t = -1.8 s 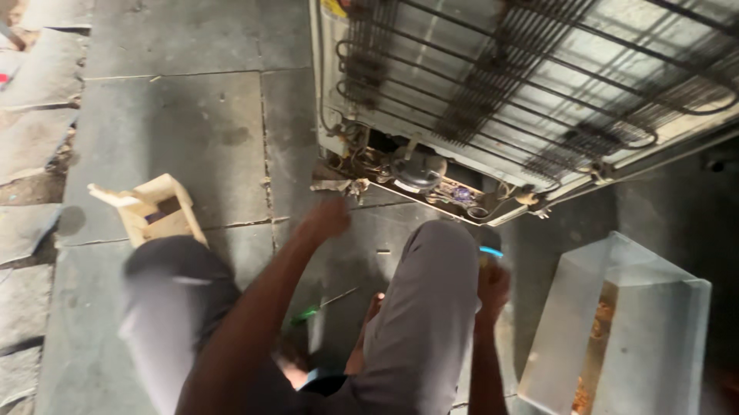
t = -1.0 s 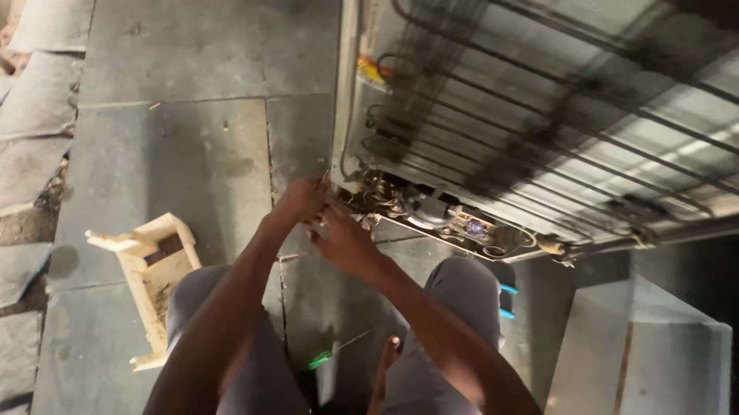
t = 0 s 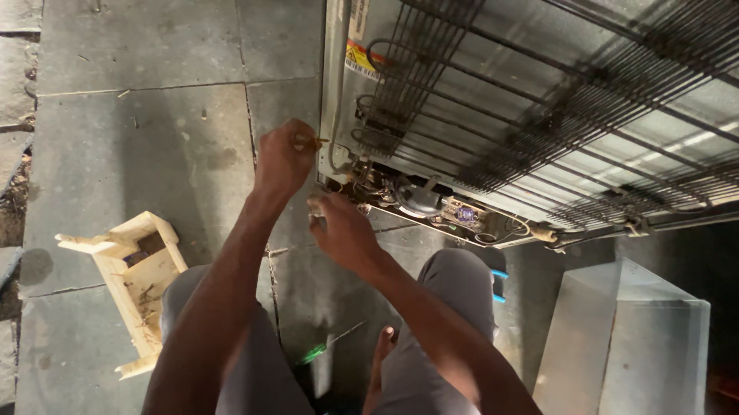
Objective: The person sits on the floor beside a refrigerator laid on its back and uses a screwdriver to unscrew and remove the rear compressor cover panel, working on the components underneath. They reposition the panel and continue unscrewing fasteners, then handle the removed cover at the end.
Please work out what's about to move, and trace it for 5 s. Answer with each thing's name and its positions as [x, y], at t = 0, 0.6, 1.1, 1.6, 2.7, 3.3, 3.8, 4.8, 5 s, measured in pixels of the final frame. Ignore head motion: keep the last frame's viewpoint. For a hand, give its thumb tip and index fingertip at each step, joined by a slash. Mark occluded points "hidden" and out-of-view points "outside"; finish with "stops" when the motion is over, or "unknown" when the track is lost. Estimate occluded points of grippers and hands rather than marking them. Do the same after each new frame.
yellow screwdriver: [309, 142] [313, 135] [303, 130] [307, 126] [299, 134] [312, 142] [314, 142] [296, 156] [294, 143]
left hand: [311, 141]/[312, 134] [311, 142]/[309, 129] [312, 135]/[296, 125] [319, 131]/[303, 117] [310, 131]/[294, 124] [318, 135]/[306, 124] [320, 135]/[308, 122] [296, 167]/[290, 168] [324, 143]/[308, 169]
right hand: [312, 222]/[312, 202] [311, 223]/[313, 208] [309, 223]/[311, 207] [338, 174]/[354, 151] [330, 181]/[349, 148] [334, 188]/[355, 151] [335, 189]/[354, 152] [335, 192]/[350, 155] [332, 190]/[348, 155]

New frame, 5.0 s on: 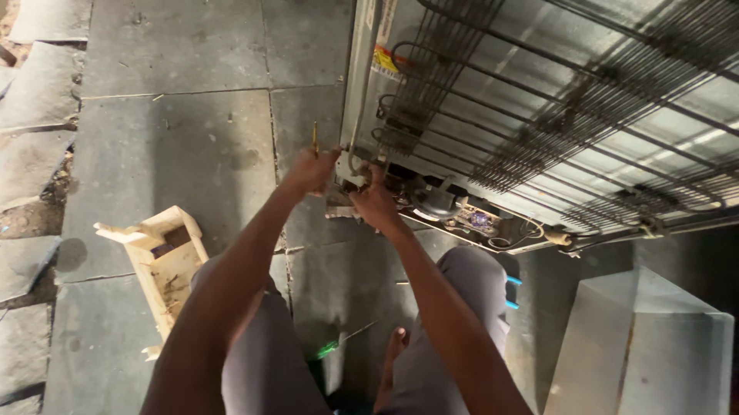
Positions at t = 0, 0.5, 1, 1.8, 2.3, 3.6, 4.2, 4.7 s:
yellow screwdriver: [315, 144] [323, 139] [328, 132] [335, 132] [334, 136] [329, 139] [281, 223] [305, 244]
grey metal cover box: [348, 168] [353, 174] [351, 173] [354, 169] [351, 168] [348, 178] [332, 207] [335, 226]
left hand: [344, 145]/[327, 170] [353, 143]/[348, 147] [350, 142]/[327, 143] [356, 142]/[335, 142] [376, 158]/[334, 143] [365, 175]/[327, 152] [332, 241]/[307, 217] [331, 247]/[307, 237]
right hand: [349, 190]/[366, 157] [345, 195]/[365, 165] [362, 185]/[376, 165] [364, 186]/[371, 170] [361, 189]/[369, 173] [370, 204]/[368, 176] [357, 196]/[366, 166] [362, 197]/[369, 163]

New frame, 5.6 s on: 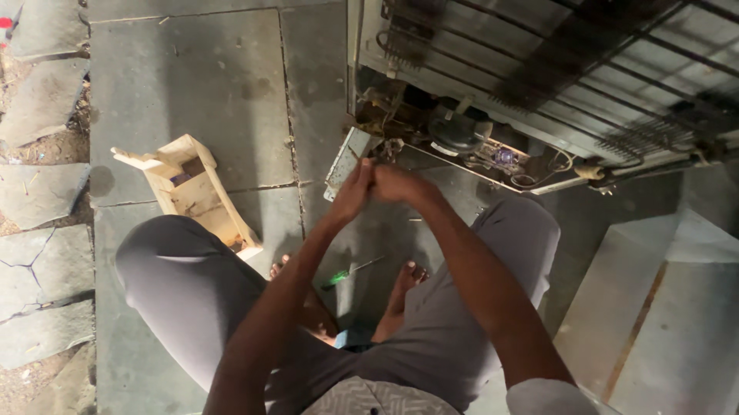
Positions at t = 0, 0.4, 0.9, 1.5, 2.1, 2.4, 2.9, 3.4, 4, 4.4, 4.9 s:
yellow screwdriver: [359, 159] [406, 177] [411, 173] [401, 185] [398, 179] [402, 180] [401, 178] [401, 176] [405, 179] [394, 184] [395, 192]
left hand: [368, 158]/[375, 155] [352, 177]/[331, 168] [351, 188]/[315, 156] [356, 182]/[332, 166] [355, 177]/[323, 150] [361, 175]/[331, 162] [351, 173]/[328, 166] [350, 173]/[325, 153] [347, 184]/[328, 168] [345, 204]/[343, 194] [347, 191]/[317, 173]
right hand: [369, 186]/[371, 184] [419, 185]/[422, 185] [421, 182]/[426, 183] [413, 196]/[417, 197] [410, 187]/[413, 187] [413, 189]/[418, 188] [412, 188]/[417, 190] [412, 188]/[415, 189] [419, 191]/[420, 190] [407, 193]/[413, 192] [412, 201]/[417, 201]

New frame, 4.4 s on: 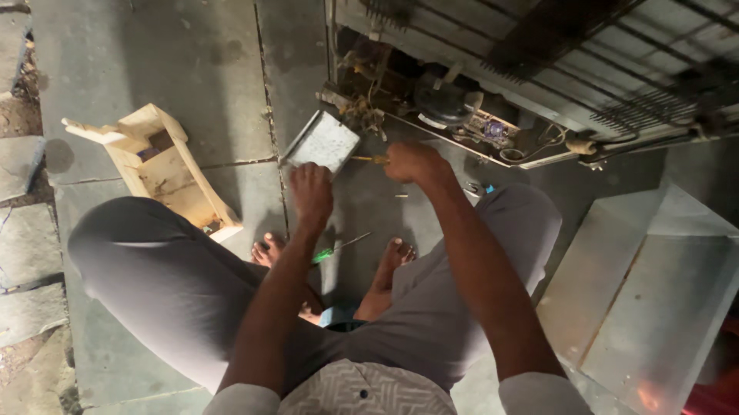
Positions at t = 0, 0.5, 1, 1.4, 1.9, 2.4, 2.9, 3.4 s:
yellow screwdriver: [378, 159] [380, 168] [378, 180] [398, 204] [413, 231] stops
grey metal cover box: [322, 144] [327, 144] [336, 154] [350, 158] [351, 157] stops
green-handled screwdriver: [323, 254] [323, 254] [323, 254] [323, 254] [326, 251] [347, 188] [354, 171] [348, 176]
left hand: [328, 180]/[326, 170] [330, 166]/[297, 147] [302, 173]/[302, 162] [318, 189]/[318, 178] [328, 178]/[336, 166] [325, 170]/[329, 160] [348, 180]/[356, 174] [343, 190]/[355, 180]
right hand: [393, 168]/[399, 166] [398, 176]/[403, 176] [385, 183]/[396, 184] [392, 217]/[395, 210] [315, 258]/[314, 253] [360, 189]/[357, 174] [359, 175]/[360, 160] [355, 180]/[356, 166]

